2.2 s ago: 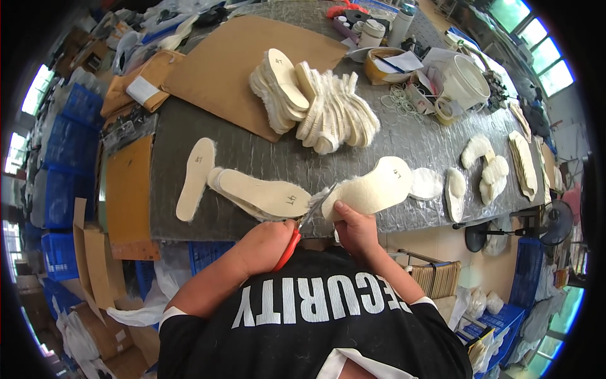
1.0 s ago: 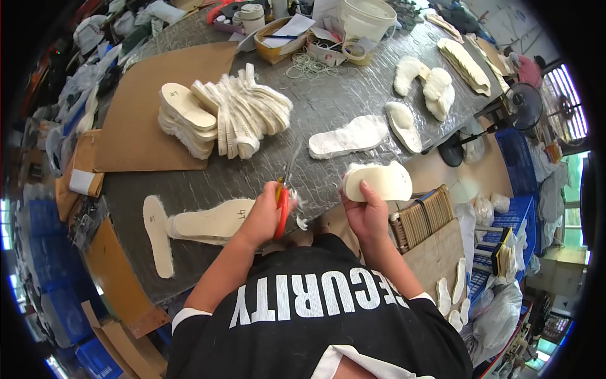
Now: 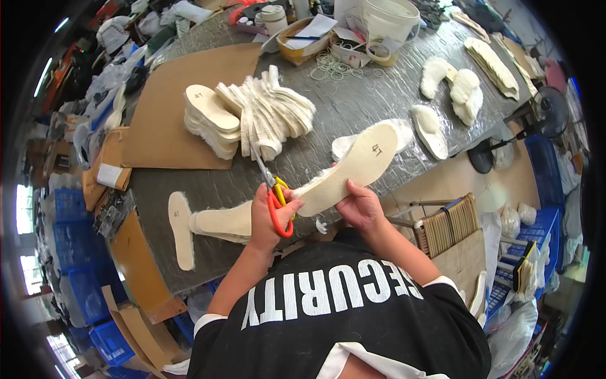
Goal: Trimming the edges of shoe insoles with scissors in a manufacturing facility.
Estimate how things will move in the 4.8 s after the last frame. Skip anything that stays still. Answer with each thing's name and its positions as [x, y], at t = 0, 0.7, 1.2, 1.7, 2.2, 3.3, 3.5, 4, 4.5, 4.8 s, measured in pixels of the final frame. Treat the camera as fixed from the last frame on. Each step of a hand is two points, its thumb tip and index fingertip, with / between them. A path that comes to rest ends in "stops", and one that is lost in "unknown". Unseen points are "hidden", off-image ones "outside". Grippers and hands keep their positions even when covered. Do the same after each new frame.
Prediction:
scissors with red and yellow handles: [271, 184] [325, 188] [337, 183] [337, 188] [334, 194] [294, 193] [290, 194] [218, 262] [194, 241] [223, 204]
cream fleece-lined insole: [347, 172] [410, 129] [421, 122] [422, 128] [420, 131] [444, 82] [446, 64] [438, 69] stops
cream fleece-lined insole: [225, 221] [225, 221] [225, 221] [225, 221] [225, 221] [225, 221] [225, 221] [225, 221] [238, 220] [251, 209]
left hand: [301, 204]/[286, 195] [326, 208]/[311, 183] [334, 204]/[323, 177] [337, 205]/[327, 190] [332, 210]/[321, 206] [310, 191]/[308, 193] [303, 194]/[304, 198] [231, 252]/[229, 257] [214, 233]/[209, 236] [254, 207]/[241, 207]
right hand: [349, 181]/[338, 165] [387, 151]/[367, 135] [394, 148]/[376, 127] [394, 151]/[389, 127] [389, 157]/[386, 135] [432, 100]/[434, 92] [429, 88]/[434, 79] [267, 220]/[260, 200] [286, 221]/[276, 208] [272, 205]/[253, 176]

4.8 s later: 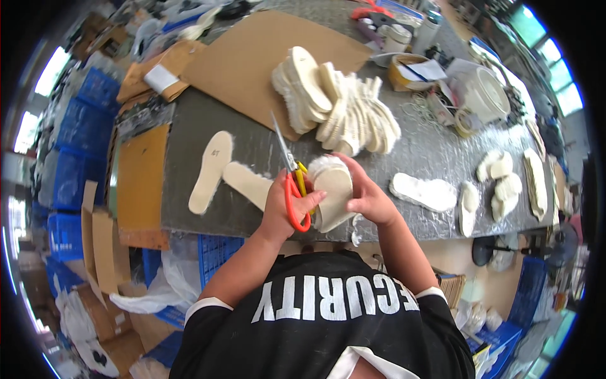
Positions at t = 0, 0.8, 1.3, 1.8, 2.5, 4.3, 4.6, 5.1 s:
scissors with red and yellow handles: [293, 172] [348, 220] [353, 222] [350, 223] [339, 226] [323, 232] [321, 233] [315, 242]
cream fleece-lined insole: [331, 194] [388, 211] [395, 216] [394, 218] [386, 222] [372, 230] [367, 233] [364, 229]
left hand: [321, 193]/[308, 185] [345, 239]/[334, 217] [350, 242]/[341, 220] [355, 249]/[342, 226] [331, 239]/[327, 229] [316, 243]/[311, 235] [315, 240]/[310, 233] [315, 262]/[308, 250]
right hand: [342, 201]/[334, 165] [389, 204]/[386, 191] [387, 208]/[383, 196] [385, 210]/[381, 200] [375, 213]/[369, 202] [354, 227]/[348, 222] [348, 232]/[343, 227] [353, 225]/[348, 222]

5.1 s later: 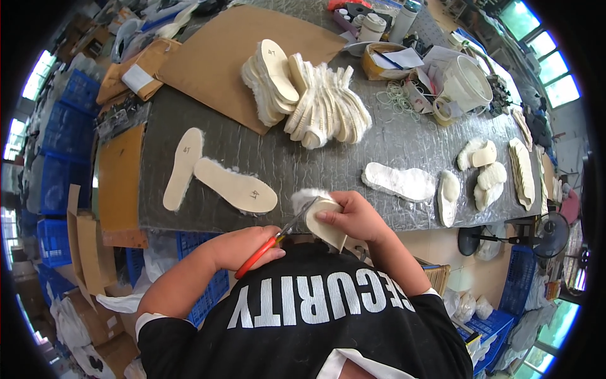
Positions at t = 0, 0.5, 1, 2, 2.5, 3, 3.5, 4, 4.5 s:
scissors with red and yellow handles: [280, 235] [282, 235] [278, 245] [275, 249] [275, 229] [301, 179] [289, 227] [284, 237] [282, 245]
cream fleece-lined insole: [325, 220] [324, 232] [324, 235] [318, 247] [321, 236] [335, 221] [342, 248] [336, 253] [335, 259]
left hand: [281, 255]/[274, 243] [276, 247]/[269, 238] [267, 255]/[262, 249] [265, 255]/[264, 249] [277, 238]/[270, 238] [315, 213]/[312, 193] [274, 228]/[282, 215] [268, 242]/[269, 233] [265, 254]/[267, 239]
right hand: [317, 216]/[313, 214] [315, 229]/[317, 228] [318, 234]/[318, 230] [315, 244]/[318, 240] [320, 235]/[322, 229] [334, 223]/[339, 216] [340, 246]/[349, 237] [333, 250]/[344, 241] [331, 259]/[340, 248]

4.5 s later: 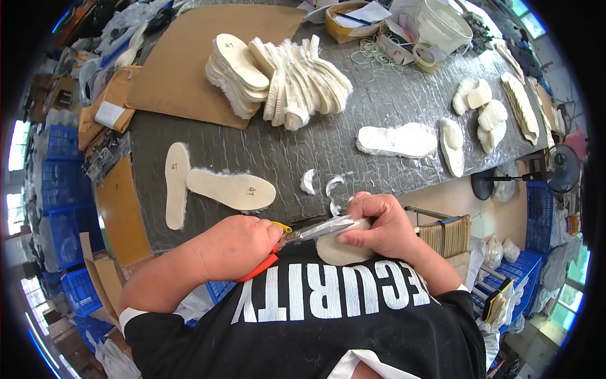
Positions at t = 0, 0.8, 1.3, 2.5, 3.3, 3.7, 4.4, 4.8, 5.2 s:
scissors with red and yellow handles: [286, 239] [295, 170] [308, 167] [395, 166] [387, 161] [387, 160] [380, 160] [380, 162] [368, 146]
cream fleece-lined insole: [343, 242] [375, 164] [356, 162] [451, 143] [470, 144] [465, 147] [453, 149] [448, 152] [455, 150]
left hand: [271, 252]/[270, 236] [313, 190]/[319, 190] [332, 193]/[319, 175] [411, 175]/[395, 155] [372, 168]/[374, 150] [371, 165]/[371, 149] [363, 170]/[359, 157] [366, 169]/[361, 158] [389, 168]/[375, 161]
right hand: [339, 242]/[347, 228] [360, 206]/[363, 198] [385, 147]/[366, 147] [435, 167]/[423, 139] [448, 163]/[447, 138] [445, 163]/[441, 137] [433, 158]/[416, 140] [428, 161]/[410, 144] [438, 170]/[435, 150]

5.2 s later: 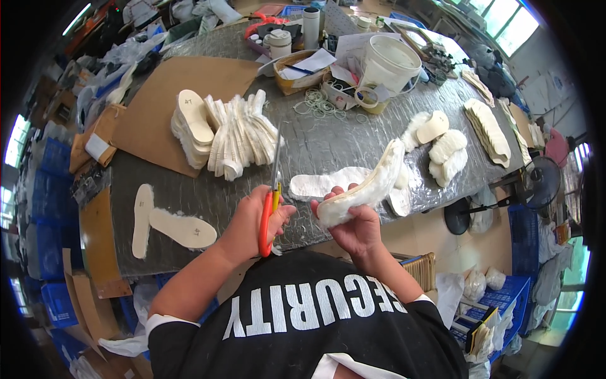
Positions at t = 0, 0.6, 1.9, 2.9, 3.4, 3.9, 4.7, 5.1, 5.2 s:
scissors with red and yellow handles: [274, 194] [267, 183] [237, 228] [144, 239] [189, 219] [223, 251] [244, 266] [245, 273] [245, 274]
cream fleece-lined insole: [367, 189] [377, 204] [450, 149] hidden hidden hidden hidden hidden hidden
cream fleece-lined insole: [183, 228] [183, 228] [183, 228] [170, 240] [194, 232] [228, 247] [256, 269] stops
left hand: [293, 213]/[283, 207] [295, 201]/[291, 195] [252, 232]/[252, 240] [159, 237]/[158, 232] [199, 233]/[198, 226] [223, 267]/[217, 244] [239, 278]/[232, 258] [243, 285]/[234, 274] [244, 287]/[235, 275]
right hand: [347, 211]/[345, 191] [381, 202]/[375, 208] [442, 159]/[439, 154] [207, 257]/[202, 244] [214, 230]/[214, 212] [254, 239]/[258, 228] [281, 260]/[293, 246] [277, 263]/[287, 247] [277, 263]/[286, 249]

